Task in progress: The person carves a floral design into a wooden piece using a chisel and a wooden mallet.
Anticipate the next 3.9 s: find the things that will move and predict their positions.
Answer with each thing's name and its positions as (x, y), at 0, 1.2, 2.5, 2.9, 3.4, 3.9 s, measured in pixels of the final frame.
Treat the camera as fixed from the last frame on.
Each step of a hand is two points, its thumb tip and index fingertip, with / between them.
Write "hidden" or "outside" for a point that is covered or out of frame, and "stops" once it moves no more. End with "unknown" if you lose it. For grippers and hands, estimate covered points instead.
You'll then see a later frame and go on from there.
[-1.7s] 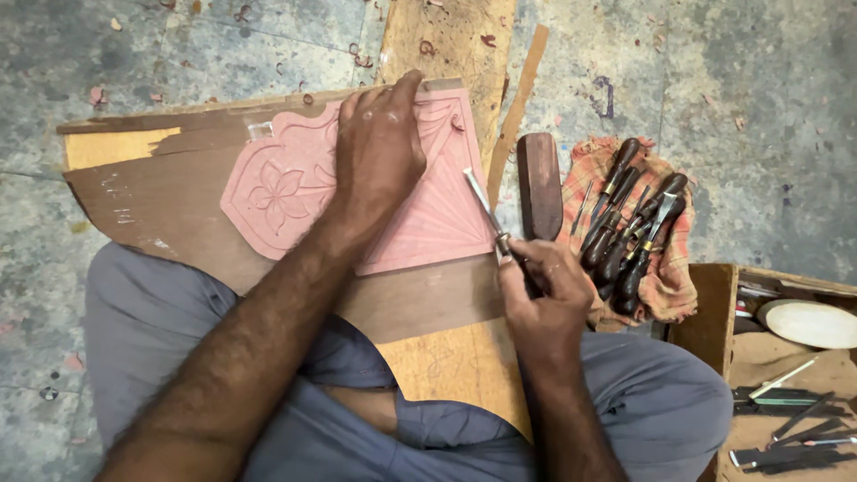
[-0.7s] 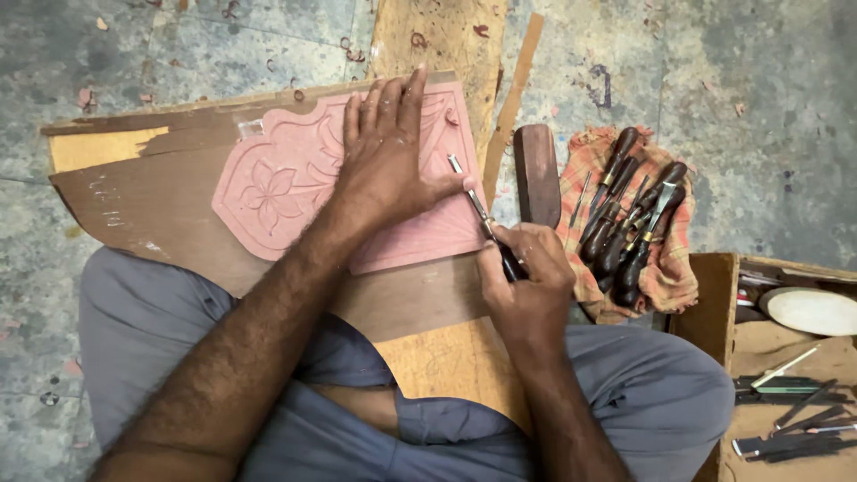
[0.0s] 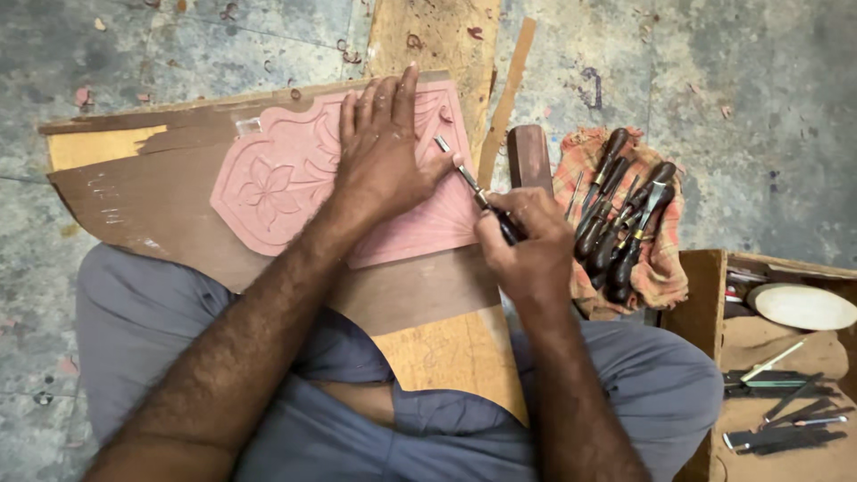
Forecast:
chisel with dark wooden handle: (482, 199) (502, 213) (515, 151) (507, 212) (491, 220) (494, 214)
left hand: (459, 164)/(406, 61) (457, 192)/(422, 63) (458, 184)/(407, 66) (426, 124)/(407, 61) (469, 186)/(418, 69) (468, 174)/(412, 61)
right hand: (491, 214)/(494, 197) (518, 236)/(514, 215) (542, 174)/(536, 160) (520, 236)/(524, 217) (492, 237)/(500, 216) (493, 226)/(499, 205)

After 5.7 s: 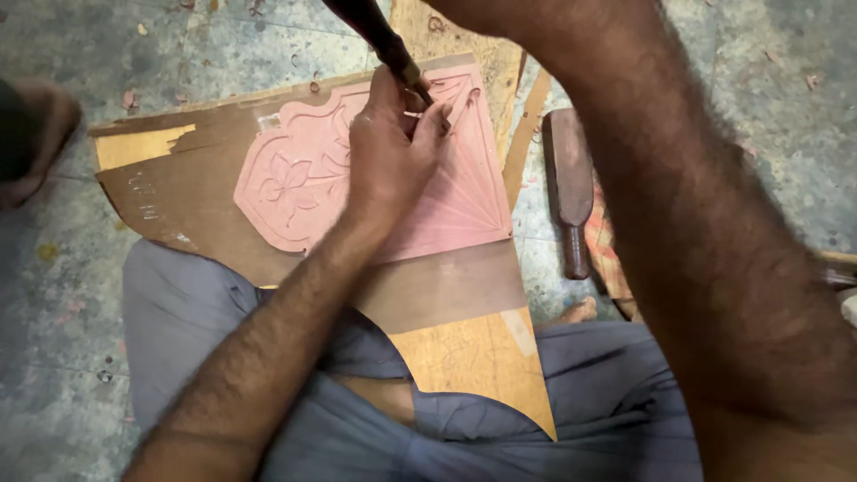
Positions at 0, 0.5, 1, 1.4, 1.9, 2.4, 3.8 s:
pink carved floral panel: (341, 169) (341, 169) (341, 169) (341, 169) (341, 169) (341, 169) (429, 149)
brown and yellow plywood board: (395, 287) (395, 287) (395, 287) (395, 287) (395, 287) (395, 287) (423, 280)
chisel with dark wooden handle: (406, 70) (418, 76) (445, 105) (569, 231) (582, 218) (598, 248) (555, 268)
left hand: (439, 104)/(418, 85) (445, 112)/(422, 95) (459, 119)/(444, 93) (512, 229)/(511, 194) (476, 225)/(472, 144) (388, 329)/(370, 261) (404, 242)/(415, 220)

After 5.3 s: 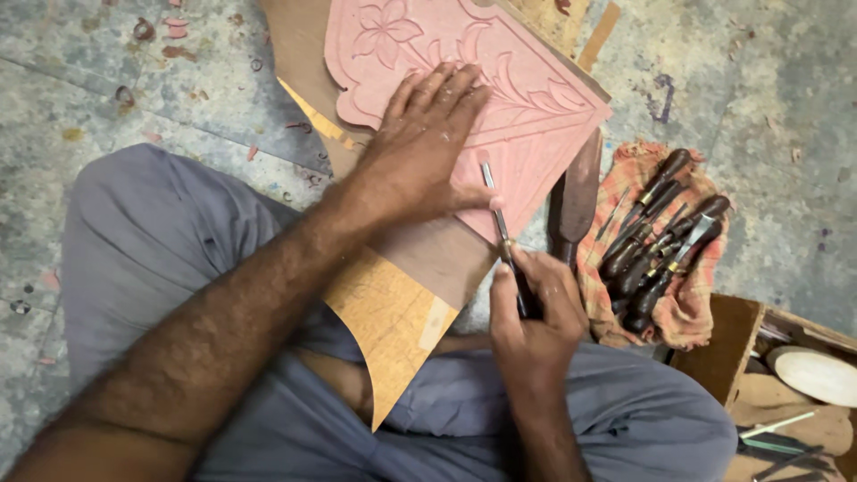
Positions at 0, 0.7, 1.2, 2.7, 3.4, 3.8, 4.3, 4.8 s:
pink carved floral panel: (485, 114) (485, 114) (485, 114) (485, 114) (485, 114) (485, 114) (485, 114) (516, 134)
brown and yellow plywood board: (399, 244) (399, 244) (399, 244) (399, 244) (399, 244) (399, 244) (399, 244) (404, 217)
chisel with dark wooden handle: (508, 250) (511, 241) (609, 250) (712, 173) hidden hidden hidden hidden
left hand: (491, 210)/(480, 83) (491, 196)/(482, 89) (450, 84)/(453, 59) (447, 314)/(521, 281) (449, 334)/(517, 301) (488, 339)/(522, 294) (535, 358)/(569, 321) (392, 121)/(396, 111)
right hand: (507, 270)/(516, 248) (509, 263)/(518, 241) (612, 264)/(622, 246) (696, 196)/(711, 184) (650, 210)/(652, 208) (652, 213)/(655, 212) (646, 207)/(657, 210) (653, 196)/(667, 209)

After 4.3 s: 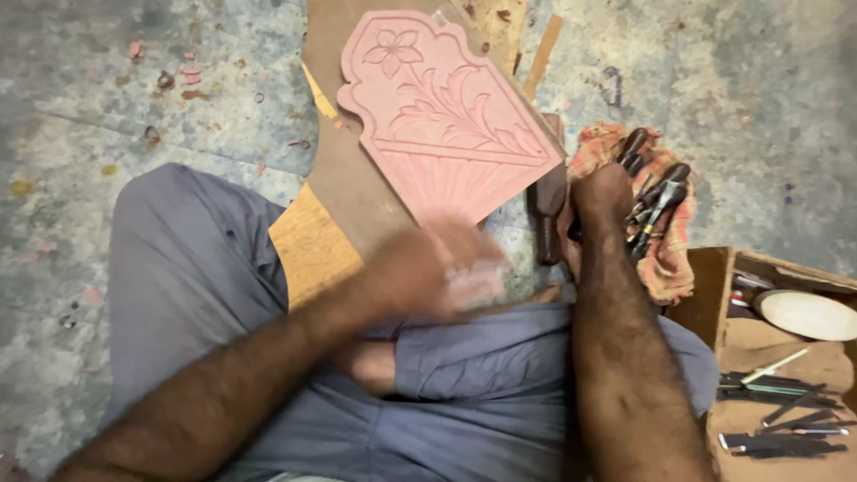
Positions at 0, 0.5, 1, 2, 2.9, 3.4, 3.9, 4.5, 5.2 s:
pink carved floral panel: (442, 118) (444, 124) (415, 126) (353, 169) stops
brown and yellow plywood board: (348, 185) (355, 198) (341, 202) (333, 224) stops
dark wooden mallet: (546, 190) (546, 190) (546, 190) (544, 167) (676, 104) (655, 109) (633, 112) (644, 110) (631, 108)
thin black metal chisel: hidden hidden hidden (473, 86) (495, 98) stops
left hand: (472, 295)/(497, 257) (336, 118)/(341, 113) (311, 118)/(288, 106) (472, 47)/(470, 59) (490, 124)/(507, 97) (491, 122)/(494, 111) (497, 131)/(486, 115) (492, 130)/(494, 113) (482, 125)/(499, 110)
right hand: (584, 184)/(595, 187) (585, 172)/(600, 182) (531, 200)/(532, 209) (506, 189)/(568, 176) (633, 166)/(688, 109) (609, 160)/(665, 79) (608, 155)/(655, 87) (603, 158)/(652, 71) (598, 154)/(635, 77)

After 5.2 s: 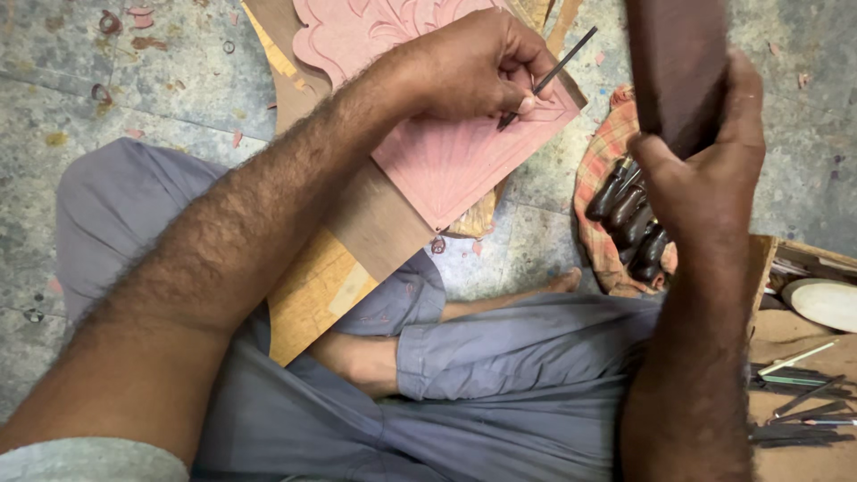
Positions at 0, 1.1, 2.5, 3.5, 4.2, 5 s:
dark wooden mallet: (680, 94) (683, 97) (663, 111) (632, 118) (622, 123) (610, 130)
thin black metal chisel: (549, 76) (539, 93) (528, 108) (518, 119) (513, 125) (508, 137)
left hand: (531, 108)/(548, 92) (523, 123)/(528, 112) (511, 140)/(509, 134) (504, 149)/(503, 145) (501, 157)/(497, 153) (495, 167)/(498, 160)
right hand: (648, 139)/(701, 59) (638, 145)/(706, 61) (623, 157)/(686, 77) (617, 169)/(665, 86) (608, 175)/(655, 93) (593, 173)/(643, 103)

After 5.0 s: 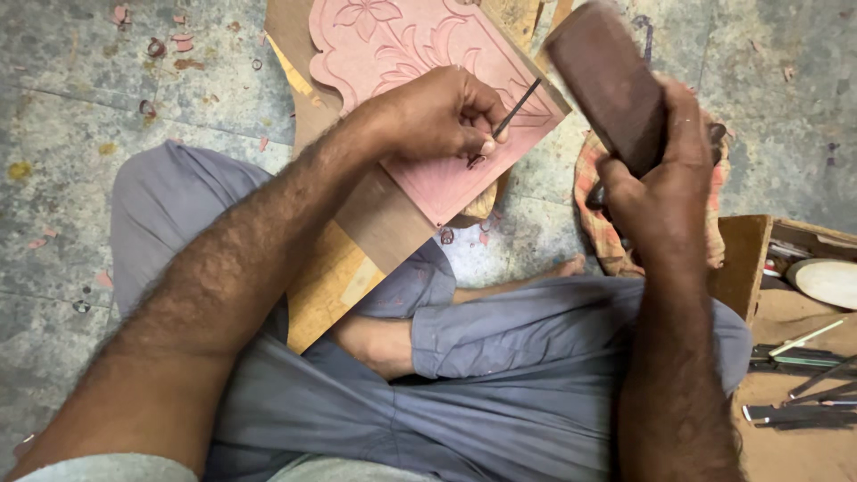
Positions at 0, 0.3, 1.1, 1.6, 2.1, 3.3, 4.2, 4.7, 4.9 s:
dark wooden mallet: (619, 107) (631, 110) (605, 115) (598, 124) (602, 128) (600, 134) (590, 135) (595, 136) (588, 138)
thin black metal chisel: (508, 119) (507, 121) (507, 127) (502, 136) (500, 143) (500, 151) (494, 157) stops
left hand: (494, 152)/(497, 144) (494, 154)/(498, 148) (493, 158)/(494, 153) (487, 167)/(491, 158) (488, 172)/(493, 165) (484, 180)/(491, 177) (478, 186)/(487, 182) stops
right hand: (601, 154)/(654, 75) (597, 159)/(662, 73) (602, 170)/(652, 89) (592, 173)/(641, 93) (596, 172)/(640, 97) (580, 181)/(630, 111) (579, 180)/(624, 106) (572, 184)/(619, 116) (573, 185)/(622, 116)

